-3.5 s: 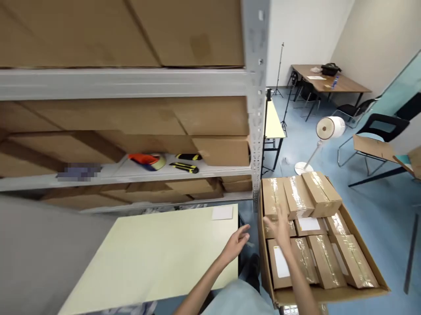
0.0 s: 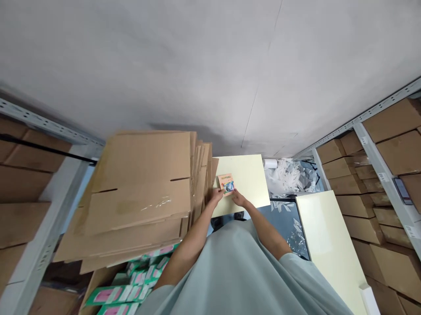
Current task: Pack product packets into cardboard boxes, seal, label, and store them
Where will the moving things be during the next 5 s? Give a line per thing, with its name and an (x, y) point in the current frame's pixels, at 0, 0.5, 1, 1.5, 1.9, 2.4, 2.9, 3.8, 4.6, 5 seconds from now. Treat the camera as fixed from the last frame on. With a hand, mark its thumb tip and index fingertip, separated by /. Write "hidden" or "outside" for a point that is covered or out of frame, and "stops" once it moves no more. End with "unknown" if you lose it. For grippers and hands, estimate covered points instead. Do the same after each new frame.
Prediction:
pink product packet: (226, 184) (256, 195) (320, 247) (368, 269) (366, 252) (378, 240) (379, 241) (380, 238) (379, 231) (381, 242)
right hand: (229, 195)/(227, 195) (261, 204)/(260, 205) (333, 272)/(323, 261) (392, 300)/(375, 284) (384, 275)/(375, 266) (398, 256)/(380, 249) (396, 252)/(377, 245) (394, 251)/(382, 241) (393, 248)/(392, 244) (403, 255)/(389, 247)

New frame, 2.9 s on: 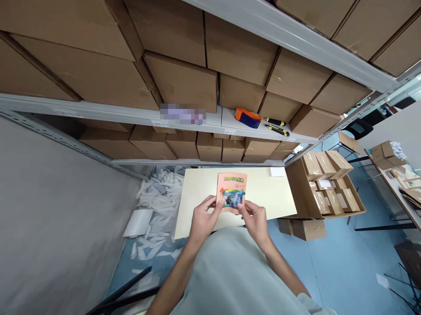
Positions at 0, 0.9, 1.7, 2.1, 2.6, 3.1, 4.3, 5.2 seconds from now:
pink product packet: (232, 192) (227, 195) (221, 188) (232, 192) (234, 197) (236, 193) (228, 214) (196, 181)
left hand: (226, 199)/(225, 203) (222, 198)/(221, 208) (221, 202)/(223, 199) (226, 206)/(227, 196) (225, 208)/(223, 212) (230, 208)/(230, 204) (212, 205)/(216, 206) (188, 188)/(188, 185)
right hand: (236, 204)/(231, 205) (232, 215)/(224, 210) (231, 208)/(230, 195) (239, 200)/(234, 196) (243, 203)/(238, 200) (235, 215)/(234, 202) (237, 206)/(233, 203) (198, 186)/(198, 183)

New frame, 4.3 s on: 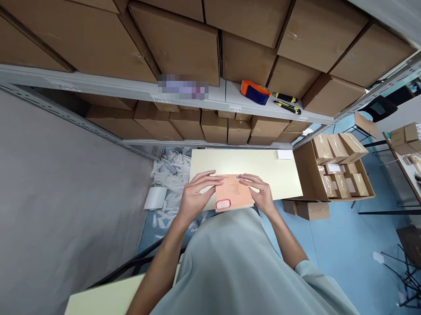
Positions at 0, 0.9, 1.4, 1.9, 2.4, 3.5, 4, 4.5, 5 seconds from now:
pink product packet: (234, 192) (202, 162) (201, 158) stops
translucent white foam wrap sheet: hidden hidden (220, 192) (219, 193) (243, 187) (261, 182) (265, 180) (256, 179) (256, 179)
left hand: (217, 183)/(221, 185) (194, 168)/(194, 165) (188, 195)/(186, 194) (188, 196)/(188, 198) (208, 189)/(207, 189) (250, 191)/(246, 188) (256, 176)/(257, 176) (263, 126)/(262, 124) (270, 117)/(268, 118)
right hand: (243, 185)/(238, 182) (205, 166)/(204, 164) (251, 186)/(252, 186) (251, 187)/(250, 188) (284, 180)/(284, 183) (284, 182)/(282, 181) (282, 174)/(279, 173) (284, 120)/(281, 118) (278, 118)/(275, 116)

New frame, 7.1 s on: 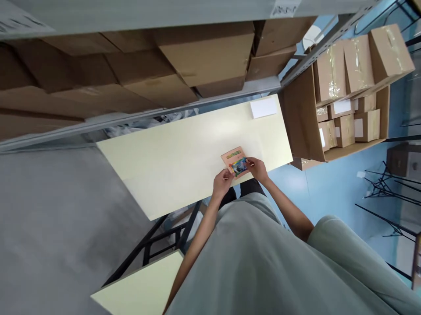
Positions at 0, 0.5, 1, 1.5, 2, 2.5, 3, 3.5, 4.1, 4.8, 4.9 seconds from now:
pink product packet: (236, 163) (248, 152) (249, 151) (249, 151) (243, 148) (231, 156) (230, 157) stops
translucent white foam wrap sheet: (237, 157) (237, 157) (249, 148) (250, 147) (243, 147) (230, 157) (229, 158) stops
yellow and black utility knife: outside outside outside outside outside outside outside outside outside (234, 171) (232, 168)
left hand: (234, 173)/(233, 175) (243, 162)/(242, 162) (245, 159)/(244, 153) (251, 160)/(250, 154) (246, 154)/(243, 157) (222, 159)/(223, 162) (219, 159)/(216, 159) (217, 50)/(221, 41) (208, 61)/(213, 60) (241, 173)/(237, 181) (237, 170)/(236, 178)
right hand: (245, 163)/(242, 161) (257, 152)/(254, 152) (262, 148)/(260, 151) (262, 150)/(260, 152) (244, 159)/(245, 162) (237, 165)/(236, 162) (237, 168)/(235, 159) (236, 36)/(225, 12) outside (241, 177)/(235, 170) (237, 173)/(233, 167)

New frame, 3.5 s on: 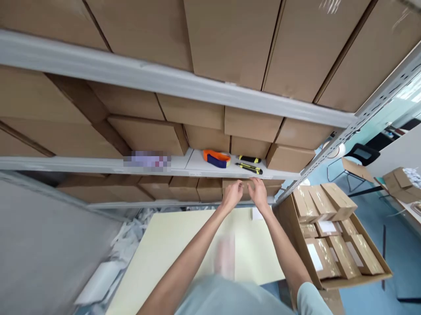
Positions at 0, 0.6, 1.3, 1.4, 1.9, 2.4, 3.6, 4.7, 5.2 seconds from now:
yellow and black utility knife: (249, 168) (246, 170) (229, 269) (228, 265) (223, 248) (219, 244) (216, 278) (246, 243) (249, 171)
left hand: (242, 186)/(244, 184) (238, 189)/(240, 189) (234, 274)/(228, 286) (232, 269)/(228, 281) (214, 242)/(213, 246) (216, 239)/(213, 245) (217, 239)/(213, 242) (223, 241)/(228, 235) (242, 176)/(244, 172)
right hand: (249, 184)/(247, 178) (251, 176)/(250, 169) (233, 283)/(230, 272) (230, 276)/(229, 268) (220, 255)/(224, 250) (219, 250)/(224, 243) (221, 288)/(224, 273) (246, 248)/(251, 239) (249, 174)/(248, 168)

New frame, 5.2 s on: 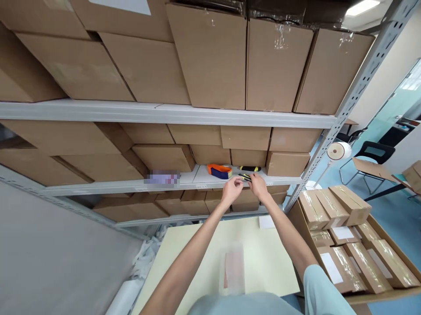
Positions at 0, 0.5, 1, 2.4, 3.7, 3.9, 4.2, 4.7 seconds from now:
pink product packet: (233, 270) (233, 270) (233, 270) (233, 270) (233, 270) (246, 259) (246, 260) (244, 264)
translucent white foam wrap sheet: (234, 268) (234, 268) (234, 268) (234, 268) (249, 256) (245, 258) (245, 261) (243, 265)
left hand: (241, 184)/(243, 180) (230, 199)/(233, 195) (227, 242)/(225, 237) (222, 260)/(222, 254) (240, 264)/(241, 268) (236, 257)/(239, 269) (236, 264)/(236, 270) (234, 263)/(234, 267)
right hand: (249, 182)/(248, 176) (250, 177)/(247, 175) (237, 237)/(235, 237) (231, 262)/(228, 263) (248, 262)/(249, 264) (238, 267)/(240, 268) (244, 267)/(245, 265) (247, 263)/(252, 264)

